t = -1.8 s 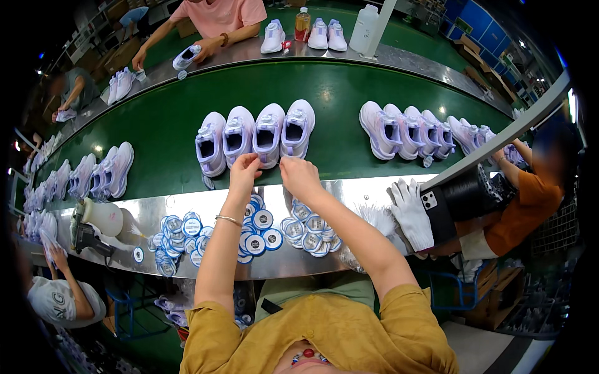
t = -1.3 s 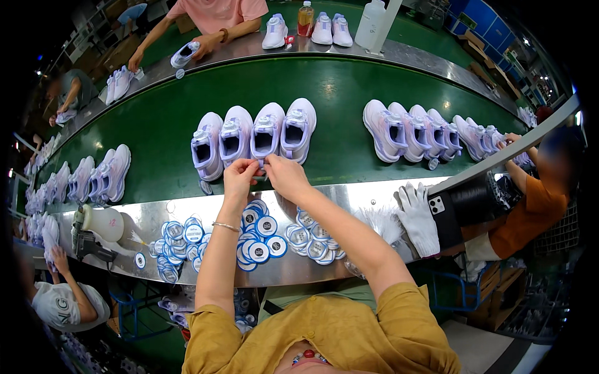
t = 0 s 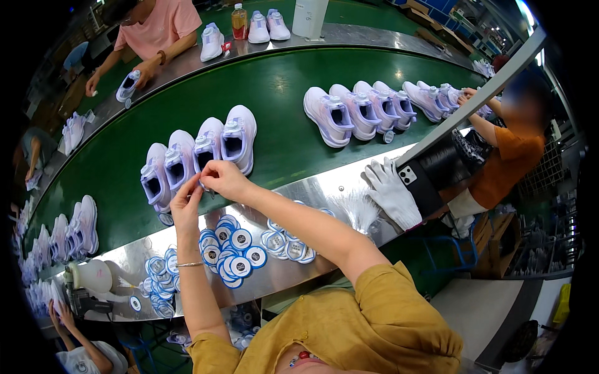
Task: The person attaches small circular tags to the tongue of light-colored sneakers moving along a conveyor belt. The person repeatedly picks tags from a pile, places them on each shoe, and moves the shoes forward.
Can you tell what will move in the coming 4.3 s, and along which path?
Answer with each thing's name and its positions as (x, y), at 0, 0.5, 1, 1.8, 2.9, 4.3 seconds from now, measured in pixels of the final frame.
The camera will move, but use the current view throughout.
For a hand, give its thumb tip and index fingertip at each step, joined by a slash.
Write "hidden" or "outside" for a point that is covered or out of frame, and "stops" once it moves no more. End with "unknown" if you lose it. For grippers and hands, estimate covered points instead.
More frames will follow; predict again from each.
round blue and white tags: (205, 186) (198, 190) (192, 197) stops
round blue and white tags: hidden hidden hidden hidden (312, 225) (317, 237)
left hand: (201, 187)/(199, 173) (202, 191)/(196, 175) (197, 194)/(198, 190) (372, 232)/(367, 211) (315, 226)/(311, 223) (319, 239)/(320, 237)
right hand: (204, 180)/(204, 181) (205, 191)/(207, 188) (274, 174)/(273, 171) (386, 181)/(385, 181) (343, 225)/(342, 222) (329, 235)/(332, 235)

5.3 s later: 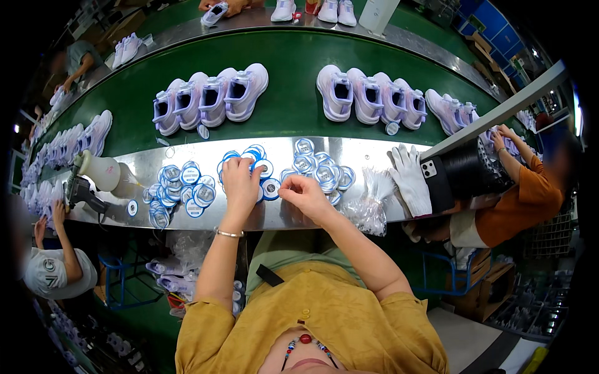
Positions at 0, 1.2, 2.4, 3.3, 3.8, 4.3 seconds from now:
round blue and white tags: (284, 191) (263, 169) hidden (343, 114) (339, 114) (332, 115)
left hand: (262, 169)/(254, 165) (257, 163)/(257, 166) (329, 110)/(327, 112) (335, 108)/(336, 111) (326, 107)/(329, 106) (323, 111)/(327, 98)
right hand: (280, 192)/(283, 194) (267, 163)/(269, 163) (345, 122)/(345, 120) (351, 106)/(348, 104) (339, 106)/(338, 107) (328, 106)/(330, 108)

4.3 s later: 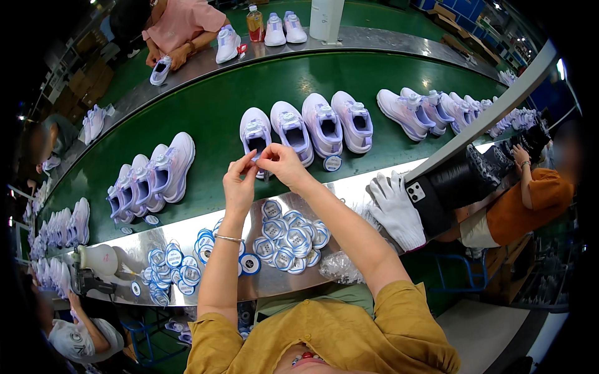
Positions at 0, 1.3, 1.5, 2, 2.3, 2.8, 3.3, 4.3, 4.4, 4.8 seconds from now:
round blue and white tags: (262, 173) (245, 183) stops
left hand: (255, 167)/(255, 151) (344, 241)/(346, 227) (367, 250)/(366, 228) (374, 251)/(370, 227) (374, 252)/(373, 243) (351, 262)/(351, 258) (325, 230)/(312, 219) (311, 235)/(306, 231) (309, 235)/(305, 232) (307, 238)/(307, 238)
right hand: (257, 162)/(261, 162) (360, 200)/(363, 200) (363, 199)/(364, 196) (409, 157)/(412, 155) (399, 217)/(401, 212) (350, 249)/(344, 248) (352, 232)/(350, 235) (329, 236)/(332, 237) (329, 236)/(332, 237) (324, 232)/(325, 232)

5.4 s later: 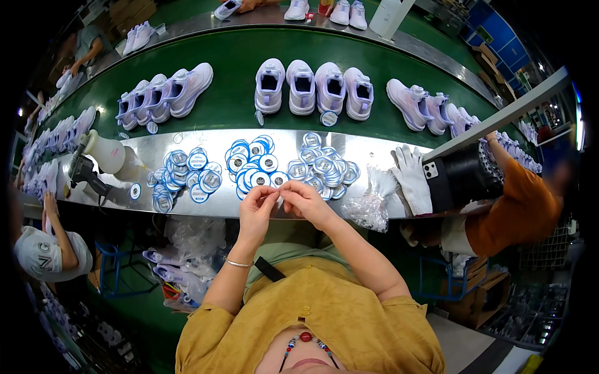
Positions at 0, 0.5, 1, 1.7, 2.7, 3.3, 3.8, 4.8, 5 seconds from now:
white and lavender sneaker: (407, 103) (407, 103) (407, 103) (407, 103) (394, 97) (392, 107) stops
round blue and white tags: (280, 199) (268, 192) (246, 178) (299, 158) hidden hidden (383, 132) stops
left hand: (275, 194)/(276, 194) (251, 181)/(243, 171) (240, 173)/(237, 172) (298, 151)/(298, 149) (400, 124)/(405, 112) (374, 126)/(373, 125) (368, 118)/(367, 120) (380, 120)/(381, 119) (378, 122)/(385, 117)
right hand: (283, 195)/(282, 196) (264, 189)/(269, 193) (252, 175)/(255, 177) (304, 154)/(301, 155) (411, 130)/(410, 132) (392, 140)/(392, 141) (395, 134)/(393, 131) (393, 120)/(393, 120) (389, 121)/(390, 121)

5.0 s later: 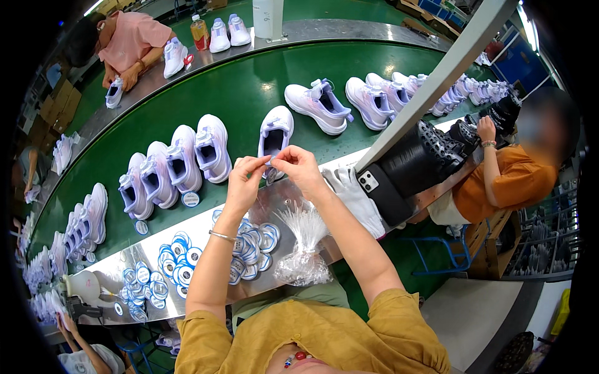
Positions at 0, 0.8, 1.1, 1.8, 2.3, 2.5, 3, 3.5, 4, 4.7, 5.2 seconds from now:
white and lavender sneaker: (275, 138) (275, 138) (275, 138) (265, 143) (264, 142) (262, 143) (259, 144) (258, 143) (256, 144) (251, 146) (249, 146)
round blue and white tags: (271, 175) (269, 175) (244, 182) stops
left hand: (264, 167)/(269, 157) (266, 167)/(266, 150) (257, 164)/(255, 148) (256, 140)/(257, 117) (257, 142)/(260, 123) (250, 148)/(246, 137) (252, 148)/(254, 140) (254, 137)/(254, 131) (256, 136)/(248, 132) (251, 137)/(248, 133) (243, 133)/(239, 130)
right hand: (273, 161)/(276, 160) (274, 163)/(274, 166) (274, 161)/(275, 156) (278, 135)/(281, 123) (276, 139)/(271, 134) (273, 140)/(268, 133) (273, 142)/(267, 134) (262, 149)/(263, 149) (258, 154)/(258, 153) (252, 157)/(253, 155) (250, 158)/(251, 156)

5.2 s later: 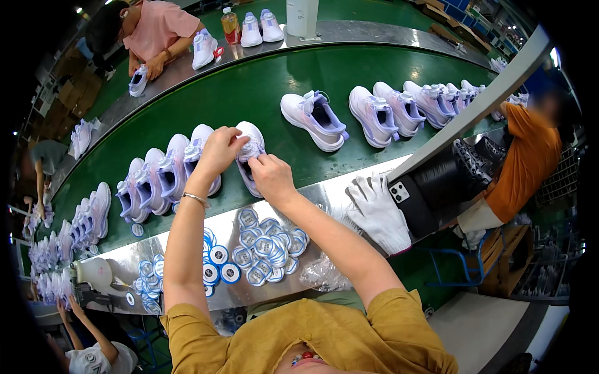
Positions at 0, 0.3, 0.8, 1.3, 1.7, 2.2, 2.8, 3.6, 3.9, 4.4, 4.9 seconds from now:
white and lavender sneaker: (251, 156) (249, 157) (247, 157) (244, 159) (238, 163) (235, 161) (228, 159) (228, 159) (231, 162) (226, 165) (223, 166)
white and lavender sneaker: (314, 120) (314, 120) (314, 120) (314, 120) (314, 120) (279, 136) (280, 149) (278, 153) (274, 154) (269, 156) (264, 157)
left hand: (246, 141)/(242, 137) (251, 153)/(248, 145) (245, 157)/(246, 145) (244, 157)/(240, 149) (221, 151)/(219, 148) (228, 162)/(221, 153) (265, 154)/(255, 138) (277, 156)/(274, 149) (228, 147)/(220, 145) (219, 156)/(217, 151) (218, 158)/(211, 149)
right hand: (253, 168)/(255, 167) (251, 170)/(252, 168) (248, 172)/(249, 169) (248, 171)/(249, 170) (247, 167)/(246, 162) (303, 156)/(309, 149) (294, 149)/(298, 130) (293, 154)/(289, 138) (285, 155)/(279, 148) unknown

